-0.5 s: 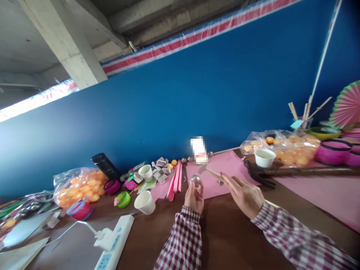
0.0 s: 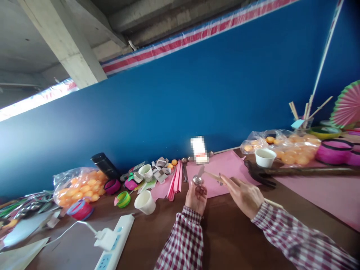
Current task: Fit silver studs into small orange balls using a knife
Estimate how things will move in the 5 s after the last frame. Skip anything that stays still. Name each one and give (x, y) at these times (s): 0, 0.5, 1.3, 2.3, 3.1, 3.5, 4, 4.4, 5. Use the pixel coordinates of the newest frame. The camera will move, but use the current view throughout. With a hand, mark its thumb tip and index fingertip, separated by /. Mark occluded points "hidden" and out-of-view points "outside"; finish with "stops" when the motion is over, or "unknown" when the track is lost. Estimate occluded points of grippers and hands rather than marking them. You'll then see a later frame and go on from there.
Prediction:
small wooden-handled hammer: (240, 188) (238, 190) (241, 187) (255, 182) stops
small orange and silver ball: (197, 181) (195, 182) (196, 181) (199, 182) (221, 193) (216, 195) (210, 190) stops
left hand: (193, 182)/(197, 179) (191, 182)/(197, 181) (192, 182)/(198, 180) (197, 182)/(199, 182) (225, 199)/(220, 189) (222, 199)/(215, 191) (212, 192)/(207, 187) stops
right hand: (229, 184)/(221, 173) (228, 186)/(220, 175) (229, 184)/(222, 173) (243, 177)/(234, 170) (239, 183)/(229, 170) (228, 183)/(220, 178) (229, 181)/(222, 180) (228, 184)/(218, 180) (227, 182)/(219, 181)

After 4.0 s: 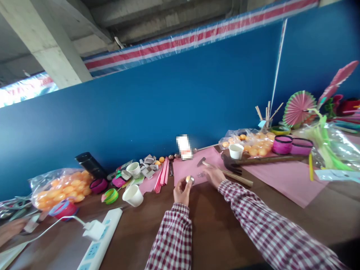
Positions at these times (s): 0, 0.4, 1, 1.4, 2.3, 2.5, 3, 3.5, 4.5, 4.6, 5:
right hand: (207, 172)/(201, 171) (206, 174)/(198, 172) (205, 173)/(199, 173) (204, 173)/(198, 172) (206, 172)/(201, 173) (205, 173)/(201, 174) (208, 172)/(205, 172) (206, 175)/(205, 177) (197, 175)/(196, 176) stops

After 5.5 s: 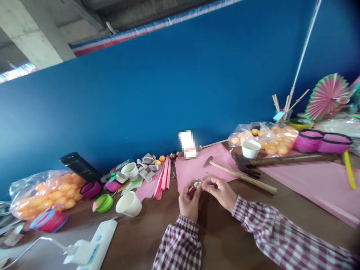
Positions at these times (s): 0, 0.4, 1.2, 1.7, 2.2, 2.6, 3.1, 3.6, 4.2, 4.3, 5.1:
right hand: (204, 185)/(205, 187) (204, 186)/(204, 188) (203, 186)/(204, 189) (203, 187)/(204, 189) (203, 187)/(205, 190) (203, 187)/(204, 185) (203, 188)/(200, 181) (204, 185)/(201, 180) (204, 182)/(203, 183) (205, 180)/(204, 181) (204, 183)/(208, 194)

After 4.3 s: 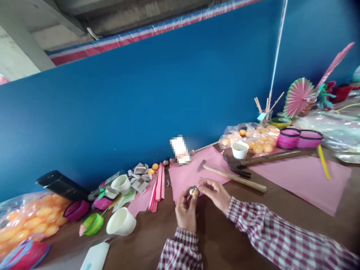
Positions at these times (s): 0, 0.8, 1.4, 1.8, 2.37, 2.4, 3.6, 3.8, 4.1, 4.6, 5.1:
small orange and silver ball: (194, 191) (193, 193) (194, 195) (190, 198) (187, 196) stops
left hand: (195, 195)/(189, 187) (191, 195)/(188, 187) (193, 196)/(192, 188) (193, 200)/(193, 190) (217, 210)/(217, 197) (216, 210)/(217, 198) (215, 212)/(217, 207) stops
right hand: (200, 187)/(199, 187) (199, 191)/(203, 201) (222, 198)/(219, 206) (222, 200)/(220, 207) unknown

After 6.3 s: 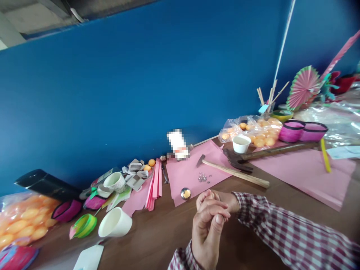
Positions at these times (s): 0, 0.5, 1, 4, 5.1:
left hand: (220, 215)/(231, 220) (222, 217)/(230, 220) (222, 217)/(230, 215) (212, 209)/(220, 204) unknown
right hand: (223, 224)/(223, 217) (221, 223)/(221, 216) (218, 223)/(221, 214) (214, 214)/(211, 212) (210, 204)/(211, 212)

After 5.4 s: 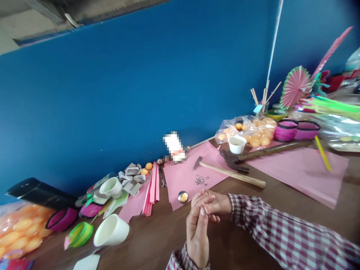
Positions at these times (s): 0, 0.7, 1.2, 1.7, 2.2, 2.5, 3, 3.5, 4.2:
small orange and silver ball: (183, 197) (183, 197) (183, 197) (183, 197) (184, 198) (184, 198) (188, 193) stops
left hand: (203, 211)/(208, 200) (204, 212)/(211, 203) (202, 212)/(209, 206) (171, 196)/(173, 192) (182, 199)/(182, 190) (183, 199)/(181, 190) (186, 196)/(184, 186) (187, 196)/(184, 187) (190, 197)/(187, 187)
right hand: (204, 208)/(208, 217) (205, 213)/(207, 218) (205, 213)/(203, 218) (208, 178)/(205, 177) unknown

